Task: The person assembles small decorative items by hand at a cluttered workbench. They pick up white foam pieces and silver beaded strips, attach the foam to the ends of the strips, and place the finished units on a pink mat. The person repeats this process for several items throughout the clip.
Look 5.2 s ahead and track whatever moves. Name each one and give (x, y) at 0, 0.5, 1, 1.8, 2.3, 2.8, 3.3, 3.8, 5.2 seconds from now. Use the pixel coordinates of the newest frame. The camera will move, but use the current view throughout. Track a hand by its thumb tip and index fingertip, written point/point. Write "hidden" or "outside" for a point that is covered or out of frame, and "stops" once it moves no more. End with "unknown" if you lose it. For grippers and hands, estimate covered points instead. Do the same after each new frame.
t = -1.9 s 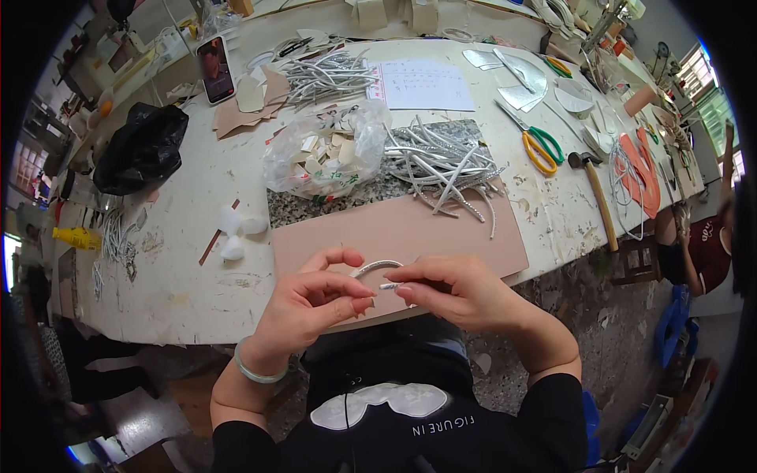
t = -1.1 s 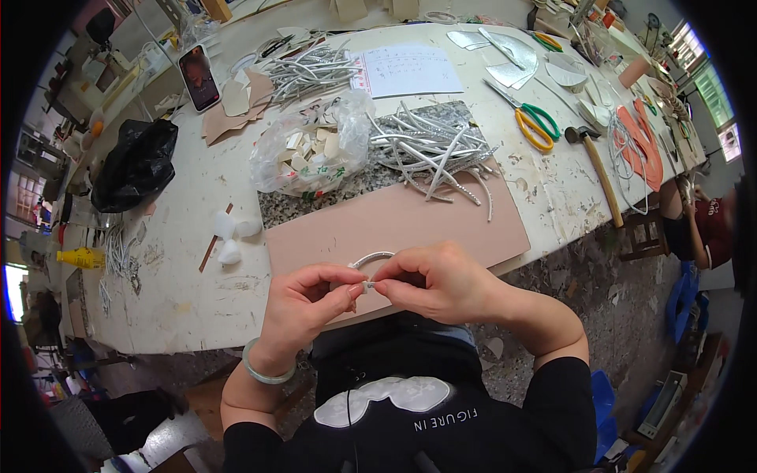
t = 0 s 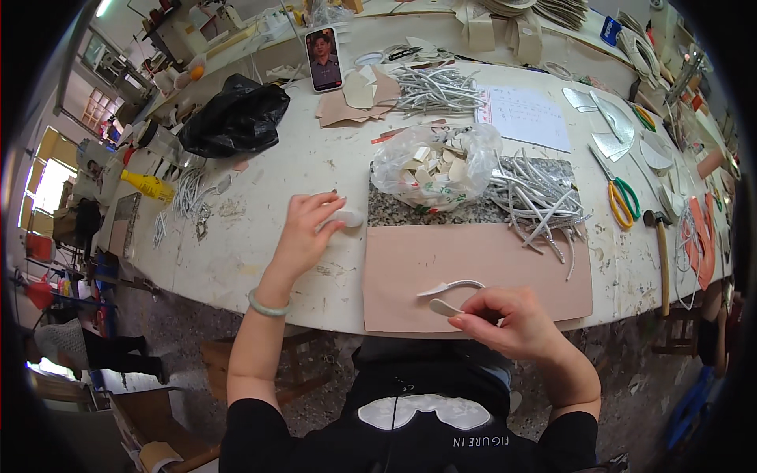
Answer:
silver beaded strip: (473, 317) (457, 326) (400, 241) (400, 224) (477, 298) (469, 298) (468, 297) (466, 300) (453, 277)
beige oval tab: (444, 307) (430, 323) (353, 181) (353, 224) (423, 295) (428, 296) (427, 296) (429, 294) (432, 279)
white foam piece: hidden hidden (345, 203) (336, 222) (428, 284) (430, 293) (430, 294) (432, 294) (431, 281)
left hand: (336, 220)/(339, 201) (351, 213)/(347, 199) (347, 215)/(341, 204) (333, 222)/(336, 205) (402, 282)/(422, 272) (414, 294)/(423, 279) (416, 298)/(422, 280) (421, 295)/(425, 273) (432, 292)/(441, 264)
right hand: (460, 323)/(466, 321) (447, 334)/(455, 331) (357, 189)/(368, 201) (378, 230)/(382, 223) (455, 298)/(461, 282) (453, 299)/(467, 284) (453, 301)/(466, 283) (451, 300)/(467, 284) (457, 287)/(456, 271)

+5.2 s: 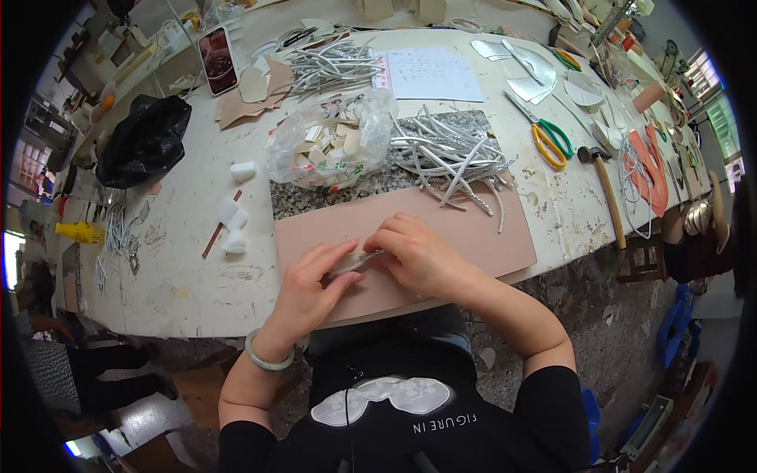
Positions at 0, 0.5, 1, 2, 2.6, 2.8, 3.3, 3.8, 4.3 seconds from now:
silver beaded strip: hidden hidden (455, 108) (321, 154) (357, 211) (348, 240) (415, 239) (472, 302) (420, 254)
beige oval tab: (347, 263) (333, 255) stops
beige oval tab: hidden hidden hidden (291, 150) (313, 206) (318, 218) (368, 242) (416, 278) (382, 274)
white foam piece: (347, 265) (332, 258) stops
left hand: (352, 276)/(352, 244) (351, 289)/(336, 235) (321, 156)/(324, 137) (279, 153)/(277, 145) (304, 218)/(309, 201) (309, 230)/(319, 216) (351, 245)/(359, 233) (393, 283)/(407, 262) (368, 280)/(376, 268)
right hand: (378, 264)/(372, 248) (412, 142)/(414, 131) (458, 98)/(455, 78) (321, 155)/(313, 137) (342, 211)/(317, 191) (354, 228)/(329, 212) (403, 245)/(393, 225) (445, 295)/(444, 274) (435, 280)/(428, 255)

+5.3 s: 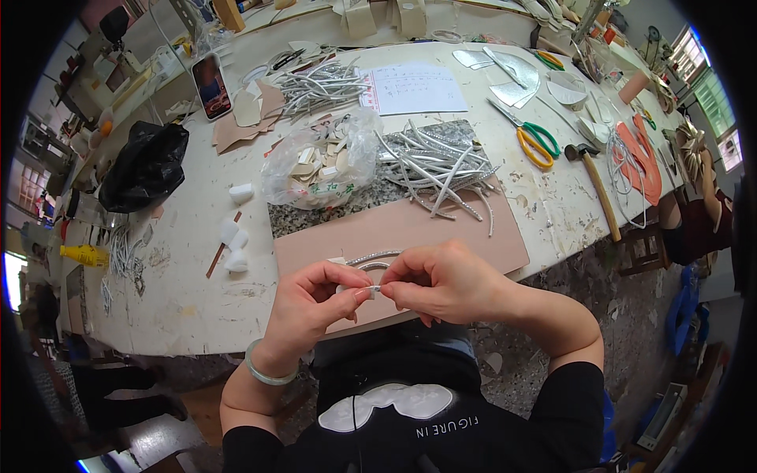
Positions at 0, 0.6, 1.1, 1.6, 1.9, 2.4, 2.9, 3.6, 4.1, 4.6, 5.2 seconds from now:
silver beaded strip: (380, 289) (379, 285) (371, 289) (391, 296) (382, 304) (329, 257) (271, 241) (225, 219) (284, 273) (306, 276) (317, 269)
beige oval tab: (361, 291) (363, 285) (346, 290) (350, 301) (343, 310) (246, 223) (207, 203) (196, 228) (229, 303) (268, 296) (272, 284)
white foam piece: (235, 261) (235, 261) (235, 261) (234, 262) (233, 263) (245, 240) (227, 240) (220, 262) (241, 271) (282, 282) (279, 277)
white foam piece: hidden hidden hidden hidden hidden hidden hidden (240, 222) (256, 194) stops
left hand: (361, 293)/(361, 284) (359, 287)/(359, 277) (363, 293)/(365, 280) (248, 257)/(241, 233) (245, 267)/(240, 250) (233, 229)/(241, 230) (215, 238)/(220, 229) (222, 260)/(221, 250) (246, 267)/(251, 243) (271, 283)/(290, 263) (288, 285)/(288, 259)
right hand: (392, 290)/(391, 292) (386, 288)/(386, 290) (377, 299)/(384, 297) (391, 302)/(399, 300) (384, 311)/(390, 309) (266, 237)/(278, 220) (230, 227)/(236, 217) (238, 214)/(239, 200) (305, 274)/(300, 263) (317, 285)/(323, 275) (318, 279)/(321, 264)

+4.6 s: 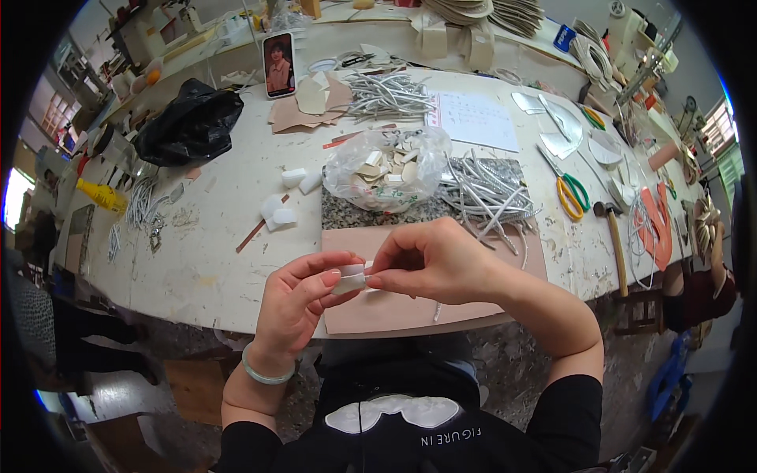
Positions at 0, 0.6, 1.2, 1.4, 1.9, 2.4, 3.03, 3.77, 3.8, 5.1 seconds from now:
silver beaded strip: (388, 271) (391, 267) (391, 266) (391, 265) (410, 251) (411, 268) (441, 265) stops
silver beaded strip: hidden hidden hidden hidden hidden hidden (478, 214) (474, 223) (466, 217) (434, 169)
beige oval tab: (350, 283) (347, 272) (347, 268) (348, 268) (371, 248) (384, 271) (384, 276) (384, 283) stops
white foam piece: (351, 272) (351, 267) (351, 265) (351, 265) (373, 245) (385, 273) (385, 279) (384, 285) stops
left hand: (328, 272)/(347, 256) (345, 277)/(347, 252) (347, 273)/(348, 251) (350, 272)/(352, 250) (374, 253)/(375, 228) (393, 304)/(392, 252) (407, 232)/(413, 207) (361, 176)/(361, 167) (361, 176)/(361, 167) (373, 143)/(372, 139)
right hand: (379, 283)/(382, 274) (380, 276)/(383, 263) (378, 274)/(382, 262) (379, 272)/(383, 261) (399, 257)/(404, 249) (405, 273)/(408, 265) (488, 233)/(481, 228) (490, 223)/(482, 212) (483, 218)/(474, 208) (430, 164)/(418, 144)

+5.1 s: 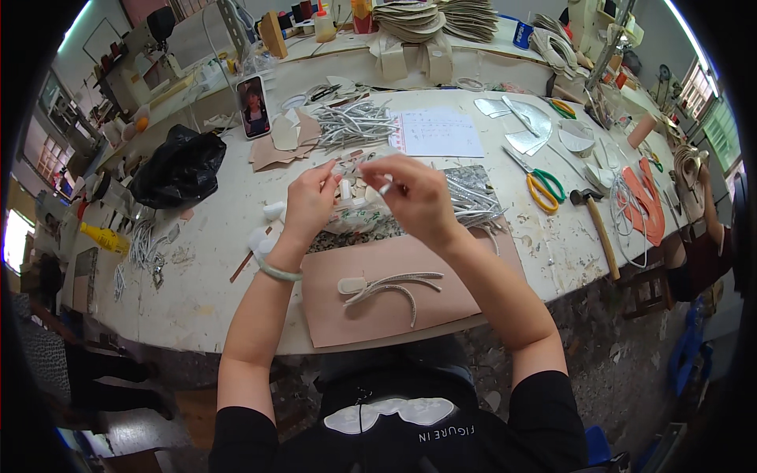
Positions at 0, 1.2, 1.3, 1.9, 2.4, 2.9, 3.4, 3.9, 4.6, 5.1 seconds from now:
silver beaded strip: (386, 188) (492, 245) (532, 281) (485, 322) (471, 273) (455, 289) (421, 310) (413, 309) (419, 310) (445, 317)
beige oval tab: (343, 169) (413, 260) (395, 259) (421, 291) (416, 296) (411, 302) (406, 308) (399, 308) (389, 304) (412, 317)
left hand: (337, 172)/(337, 168) (391, 263)/(397, 259) (383, 267)/(390, 264) (422, 304)/(423, 287) (377, 284)/(376, 264) (407, 294)/(408, 282) (399, 314)/(402, 299) (392, 313)/(396, 302) (395, 311)/(398, 298) (277, 242)/(274, 229)
right hand: (383, 184)/(366, 168) (458, 255)/(449, 250) (500, 294)/(496, 296) (447, 307)/(451, 298) (450, 296)/(456, 253) (462, 298)/(455, 291) (429, 311)/(424, 311) (422, 310)/(419, 312) (413, 317)/(417, 310) (429, 325)/(434, 317)

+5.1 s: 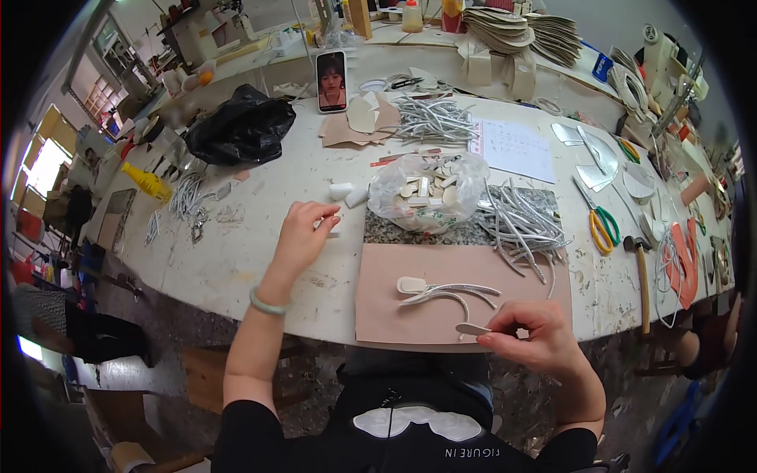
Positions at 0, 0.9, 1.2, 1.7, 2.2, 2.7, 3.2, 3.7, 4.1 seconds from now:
silver beaded strip: (503, 336) (437, 294) (441, 311) (416, 291) (425, 301) (426, 300) (422, 299) (419, 300) (428, 299)
beige oval tab: (471, 330) (391, 224) (370, 246) (380, 288) (389, 290) (389, 289) (385, 288) (384, 285) (395, 290)
white foam piece: hidden hidden hidden (362, 264) (388, 276) (386, 276) (383, 279) (383, 280) (395, 288)
left hand: (338, 223)/(338, 209) (354, 234)/(350, 237) (338, 243)/(335, 239) (354, 263)/(357, 240) (376, 287)/(382, 254) (372, 290)/(381, 255) (367, 295)/(374, 255) (379, 294)/(370, 257) (391, 299)/(389, 267)
right hand: (486, 341)/(492, 334) (398, 240)/(402, 243) (377, 258)/(383, 263) (400, 294)/(396, 288) (412, 305)/(414, 298) (413, 303)/(414, 298) (409, 301)/(411, 299) (406, 301)/(411, 298) (409, 303)/(414, 287)

